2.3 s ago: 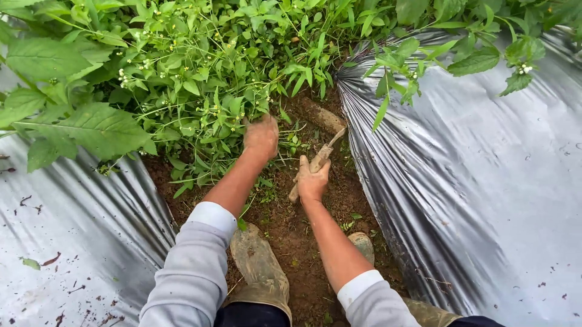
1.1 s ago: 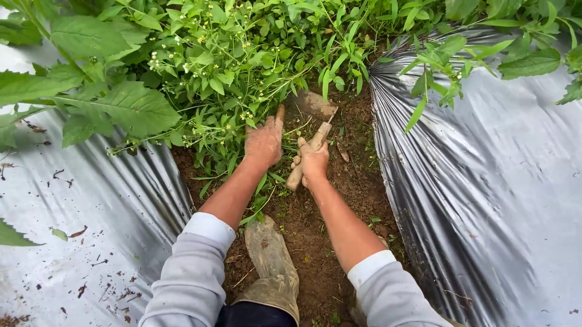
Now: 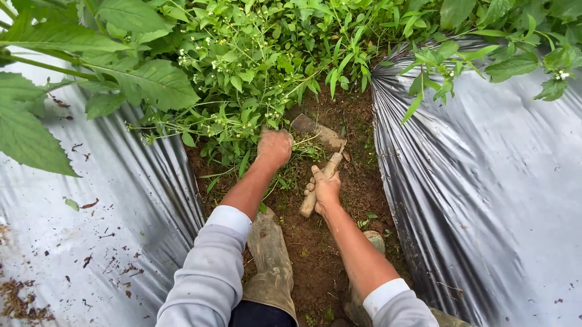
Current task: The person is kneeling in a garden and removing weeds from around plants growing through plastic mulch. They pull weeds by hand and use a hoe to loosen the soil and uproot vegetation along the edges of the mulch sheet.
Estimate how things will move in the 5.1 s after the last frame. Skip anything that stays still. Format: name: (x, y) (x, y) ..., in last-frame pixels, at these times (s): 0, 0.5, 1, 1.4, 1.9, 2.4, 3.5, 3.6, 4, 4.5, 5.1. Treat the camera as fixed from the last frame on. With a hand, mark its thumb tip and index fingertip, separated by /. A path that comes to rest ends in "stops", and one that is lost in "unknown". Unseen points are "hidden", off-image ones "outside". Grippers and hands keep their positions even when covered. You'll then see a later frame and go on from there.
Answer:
small hand hoe with wooden handle: (333, 161) (337, 184) (317, 160) (338, 174) (344, 206) (345, 207) (343, 179) (339, 172) (316, 153) (311, 128) (285, 105)
bunch of leafy green weeds: (244, 109) (245, 123) (235, 135) (242, 148) (242, 165) (246, 160) (221, 156) (214, 153) (212, 154) stops
left hand: (284, 143)/(280, 148) (287, 154)/(285, 153) (274, 156)/(271, 158) (269, 180)/(273, 177) (253, 214)/(283, 186) (255, 193)/(298, 174) (252, 179)/(261, 173) (239, 171)/(243, 165) (236, 183)/(243, 166) (234, 173)/(241, 159) (233, 177)/(239, 162)
right hand: (315, 165)/(323, 168) (318, 189)/(325, 192) (301, 169)/(310, 169) (317, 181)/(323, 183) (327, 208)/(332, 208) (321, 222)/(325, 219) (317, 194)/(321, 194) (311, 185)/(317, 186) (293, 177)/(300, 177) (288, 149)/(297, 149) (269, 129)/(277, 127)

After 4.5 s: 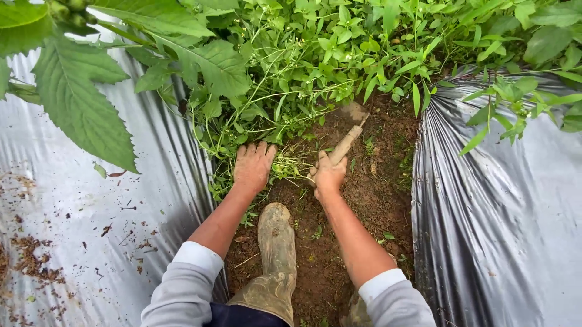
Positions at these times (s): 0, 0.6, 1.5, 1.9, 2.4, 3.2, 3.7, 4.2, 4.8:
small hand hoe with wooden handle: (351, 135) (329, 106) (349, 134) (321, 134) (306, 123) (311, 165) (357, 145) (356, 152) (344, 158)
bunch of leafy green weeds: (244, 136) (241, 139) (238, 140) (237, 140) (233, 143) (251, 143) (246, 153) (245, 156) (236, 161)
left hand: (262, 165)/(271, 152) (260, 168)/(269, 155) (258, 170)/(267, 157) (260, 168)/(268, 156) (254, 170)/(260, 156) (282, 162)/(289, 154) (274, 173)/(276, 169) (269, 181)/(276, 171) (258, 187)/(273, 171)
right hand: (322, 152)/(330, 153) (306, 128)/(315, 127) (317, 151)/(326, 151) (305, 160)/(314, 158) (292, 151)/(300, 149) (296, 197)/(305, 193) (329, 167)/(339, 164) (330, 169)/(339, 167) (318, 181)/(327, 179)

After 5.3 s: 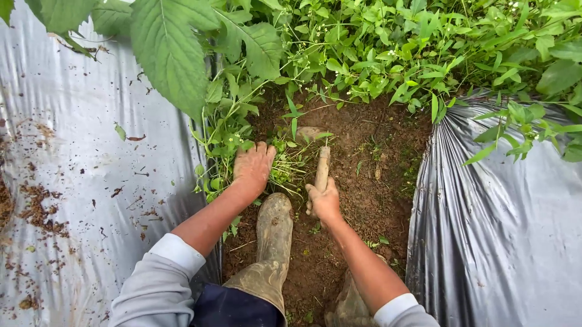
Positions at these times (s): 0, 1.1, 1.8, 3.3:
small hand hoe with wooden handle: (324, 157) (302, 98) (326, 113) (367, 160)
bunch of leafy green weeds: (240, 144) (188, 134) (171, 110) (230, 150)
left hand: (257, 172)/(268, 158) (218, 140)/(222, 129) (221, 126)/(221, 116) (255, 180)/(268, 179)
right hand: (311, 187)/(318, 184) (273, 124)/(281, 125) (294, 116)/(303, 116) (340, 177)/(348, 177)

